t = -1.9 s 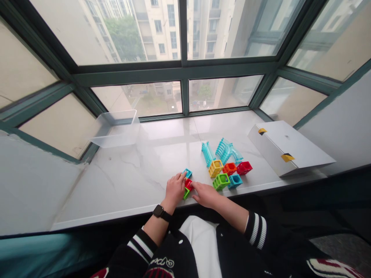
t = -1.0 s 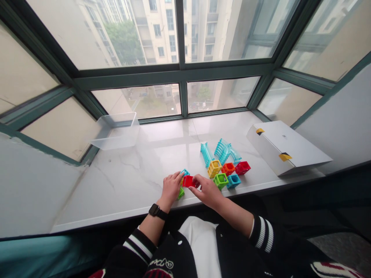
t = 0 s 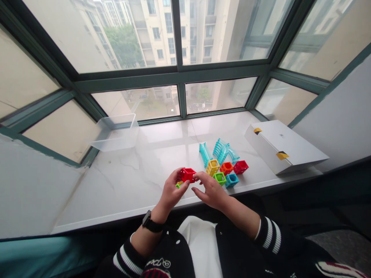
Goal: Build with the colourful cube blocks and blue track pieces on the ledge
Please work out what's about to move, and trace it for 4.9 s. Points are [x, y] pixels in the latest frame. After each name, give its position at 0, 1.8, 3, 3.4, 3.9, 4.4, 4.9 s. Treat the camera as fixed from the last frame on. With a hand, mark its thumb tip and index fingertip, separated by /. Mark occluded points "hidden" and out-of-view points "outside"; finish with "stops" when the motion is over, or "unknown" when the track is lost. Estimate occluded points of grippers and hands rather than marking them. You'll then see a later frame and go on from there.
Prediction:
red cube block: [187, 175] [239, 162] [245, 163] stops
left hand: [188, 181]/[184, 169] [185, 172]/[183, 164] [187, 175]/[186, 170] stops
right hand: [194, 189]/[192, 180] [230, 167]/[237, 152] [240, 166]/[246, 157] stops

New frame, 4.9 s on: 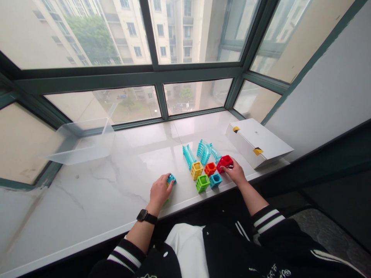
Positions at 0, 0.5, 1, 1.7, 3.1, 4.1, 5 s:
green cube block: [164, 203] [164, 203] [164, 203] [164, 203] [177, 186] [168, 190] [198, 175]
left hand: [172, 180]/[171, 175] [172, 181]/[171, 175] [173, 183]/[172, 175] [173, 185]/[172, 175] [166, 183]/[165, 174] [163, 191]/[163, 183] [191, 173]/[190, 171]
right hand: [221, 166]/[227, 156] [222, 167]/[230, 155] [226, 161]/[229, 150] [171, 209]/[167, 204] [182, 194]/[183, 189] [179, 201]/[174, 185] [193, 181]/[194, 165]

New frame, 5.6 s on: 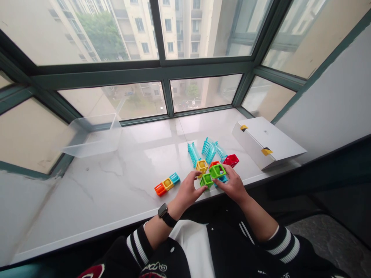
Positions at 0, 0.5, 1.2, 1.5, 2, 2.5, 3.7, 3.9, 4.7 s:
green cube block: [217, 171] [214, 175] [210, 176] stops
blue cube block: [174, 178] [174, 178] [174, 178] [174, 178] [174, 178] [174, 178] [176, 179] [179, 182] [180, 184]
left hand: [206, 187]/[202, 174] [206, 188]/[203, 175] [207, 186]/[203, 175] [206, 186]/[204, 176] [206, 186]/[204, 177] [205, 186]/[204, 177] [166, 193]/[165, 185] [167, 195]/[167, 187] [157, 189]/[154, 183]
right hand: [214, 179]/[218, 166] [210, 182]/[214, 169] [208, 183]/[211, 170] [206, 183]/[211, 171] [206, 183]/[211, 171] [206, 183]/[211, 170] [175, 202]/[169, 187] [177, 204]/[171, 187] [178, 204]/[172, 188]

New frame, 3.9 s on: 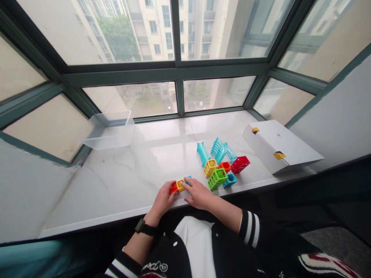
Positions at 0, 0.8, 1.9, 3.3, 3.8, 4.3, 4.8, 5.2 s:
orange cube block: [173, 188] [165, 183] [186, 175] [242, 163] [236, 163] [229, 163] [227, 163] [226, 164]
left hand: [176, 191]/[176, 183] [167, 184]/[163, 178] [184, 183]/[183, 166] [190, 175]/[191, 170] [190, 176]/[189, 178] stops
right hand: [186, 200]/[181, 183] [187, 200]/[181, 184] [193, 179]/[191, 167] [237, 167]/[241, 155] [232, 167]/[232, 158] [227, 167]/[226, 158] [226, 168]/[224, 159] [230, 166]/[224, 161]

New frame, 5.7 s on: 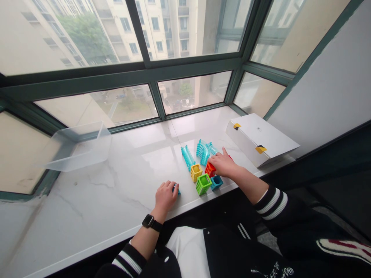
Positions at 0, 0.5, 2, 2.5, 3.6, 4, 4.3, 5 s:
left hand: [177, 185]/[177, 188] [177, 185]/[177, 187] [177, 185]/[176, 188] [177, 185]/[176, 188] [177, 187]/[176, 189] [173, 187]/[175, 187] [167, 192]/[169, 191] [169, 190]/[169, 189]
right hand: [214, 171]/[210, 165] [212, 174]/[207, 166] [212, 175]/[205, 164] [218, 168]/[211, 161] [218, 167]/[212, 160] [191, 185]/[180, 183] [173, 203]/[164, 188] [175, 202]/[171, 188]

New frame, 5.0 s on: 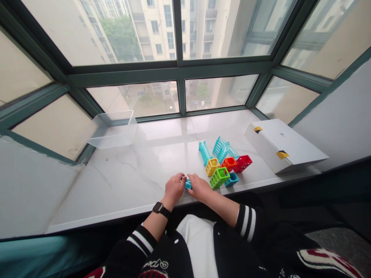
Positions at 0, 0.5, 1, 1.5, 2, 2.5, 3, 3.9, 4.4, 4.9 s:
blue cube block: [188, 184] [192, 172] [200, 166] [195, 173] [196, 180] [204, 181] [217, 182] [238, 177] [232, 177] [231, 176]
left hand: [185, 177]/[185, 177] [184, 173]/[187, 176] [200, 181]/[196, 166] [195, 182]/[192, 170] [201, 188]/[197, 176] [203, 183]/[200, 170] [220, 180]/[214, 166] [189, 175]/[189, 172] [191, 177]/[191, 177] [191, 177]/[190, 178]
right hand: [189, 189]/[187, 177] [199, 180]/[193, 170] [205, 175]/[205, 165] [201, 178]/[196, 163] [200, 185]/[195, 170] [209, 182]/[206, 168] [226, 186]/[221, 168] [236, 180]/[242, 168] [231, 179]/[236, 168] [229, 180]/[235, 169]

